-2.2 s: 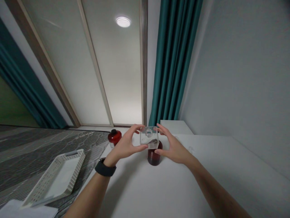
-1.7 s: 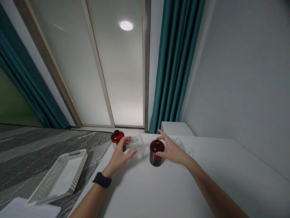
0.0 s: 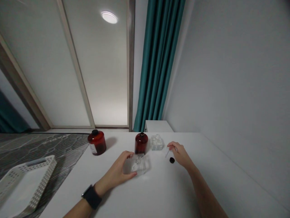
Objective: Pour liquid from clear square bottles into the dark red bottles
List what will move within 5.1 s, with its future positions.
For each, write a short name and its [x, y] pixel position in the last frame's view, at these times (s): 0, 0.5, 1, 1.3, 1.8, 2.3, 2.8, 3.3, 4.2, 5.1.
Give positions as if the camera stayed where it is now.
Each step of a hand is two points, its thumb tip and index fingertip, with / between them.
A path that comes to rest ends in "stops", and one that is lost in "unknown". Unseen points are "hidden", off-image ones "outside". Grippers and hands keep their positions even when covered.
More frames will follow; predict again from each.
small black cap: [172, 160] [172, 159] [167, 157] [155, 154] [152, 154] [148, 130] [142, 130] stops
left hand: [133, 172]/[135, 156] [133, 173]/[137, 157] [133, 173]/[137, 158] [133, 173]/[136, 157] [130, 161]/[133, 150] [138, 141]/[138, 132] [142, 143]/[140, 135] [142, 143]/[139, 135] [138, 140]/[144, 134] [138, 139]/[143, 134]
right hand: [171, 147]/[167, 148] [173, 165]/[172, 160] [167, 160]/[166, 157] [155, 157]/[153, 153] [152, 155]/[154, 156] [149, 133]/[149, 130] [143, 133]/[142, 132] [144, 135]/[142, 134] [146, 137]/[143, 127] [146, 137]/[143, 126]

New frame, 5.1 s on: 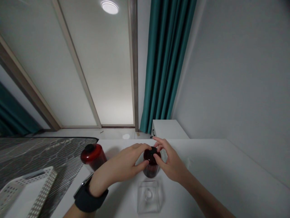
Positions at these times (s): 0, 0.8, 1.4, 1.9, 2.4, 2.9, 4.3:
left hand: [147, 161]/[154, 152] [147, 163]/[154, 152] [148, 163]/[154, 151] [156, 154]/[152, 151] [155, 152]/[149, 153] [157, 153]/[149, 153] [138, 170]/[139, 172]
right hand: [157, 154]/[153, 139] [158, 155]/[152, 140] [157, 154]/[152, 140] [153, 164]/[153, 138] [152, 165]/[152, 137] [150, 166]/[151, 138] [148, 162]/[149, 142]

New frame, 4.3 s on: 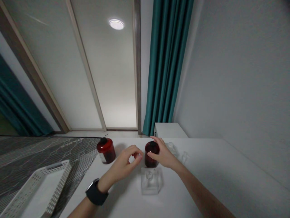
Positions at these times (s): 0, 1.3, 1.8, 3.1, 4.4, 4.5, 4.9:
clear square bottle: [150, 181] [147, 178] [147, 176] [147, 176] [149, 175] stops
dark red bottle: [152, 155] [149, 151] [150, 151] [145, 146] stops
small black cap: [153, 144] [150, 140] [151, 140] [146, 135] stops
left hand: [142, 155]/[143, 158] [144, 186]/[145, 171] [143, 183]/[143, 170] [143, 183]/[143, 169] [144, 180]/[145, 166] stops
right hand: [149, 153]/[150, 137] [144, 148]/[150, 139] [152, 148]/[150, 139] [142, 144]/[146, 132] [190, 155]/[186, 150] [188, 156]/[186, 151] [186, 158]/[184, 152]

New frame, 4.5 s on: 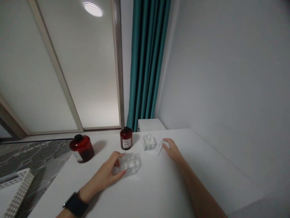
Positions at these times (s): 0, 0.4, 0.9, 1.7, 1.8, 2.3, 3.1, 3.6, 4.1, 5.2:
translucent pump head with tube: [162, 146] [161, 147] [159, 144] [150, 148] [149, 149] [142, 154] [137, 160] [133, 159] [129, 157] [130, 158]
left hand: [124, 169]/[125, 158] [124, 169]/[125, 158] [124, 169]/[125, 158] [128, 172]/[128, 153] [128, 173]/[129, 153] [129, 174]/[129, 153] [130, 175]/[130, 154] [129, 177]/[130, 157] [125, 177]/[127, 159] [126, 177]/[127, 159]
right hand: [164, 144]/[162, 140] [162, 146]/[161, 142] [160, 143]/[161, 137] [152, 149]/[155, 141] [152, 149]/[154, 141] [144, 156]/[146, 148] [139, 164]/[136, 155] [136, 165]/[139, 147] [128, 160]/[129, 142] [131, 162]/[132, 146]

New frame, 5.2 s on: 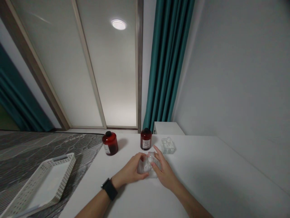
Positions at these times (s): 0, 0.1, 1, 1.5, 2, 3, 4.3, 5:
right hand: [152, 162]/[153, 147] [151, 162]/[153, 146] [149, 164]/[153, 146] [151, 161]/[154, 144] [149, 162]/[154, 146] [150, 165]/[151, 157] [151, 164]/[154, 147] [151, 163]/[152, 149]

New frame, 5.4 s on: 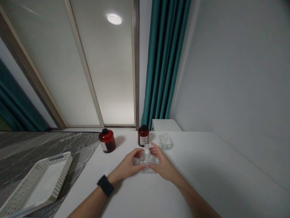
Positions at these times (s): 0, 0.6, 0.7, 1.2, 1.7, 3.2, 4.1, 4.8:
clear square bottle: [148, 162] [147, 159] [147, 160] [146, 163] [146, 160] [165, 142] [180, 142] [177, 141]
translucent pump head with tube: [147, 150] [136, 154] [137, 154] [138, 155] [137, 153] [168, 135] [183, 136] [179, 136]
left hand: [145, 166]/[146, 152] [143, 154]/[137, 158] [144, 155]/[137, 158] [144, 159]/[138, 161] [143, 155]/[136, 158] [143, 158]/[145, 148] [146, 164]/[151, 159] [145, 166]/[151, 160]
right hand: [149, 166]/[150, 143] [146, 167]/[147, 146] [145, 168]/[146, 147] [145, 174]/[146, 147] [145, 168]/[147, 147] [165, 147]/[175, 131] [176, 141]/[189, 131] [166, 146]/[168, 134]

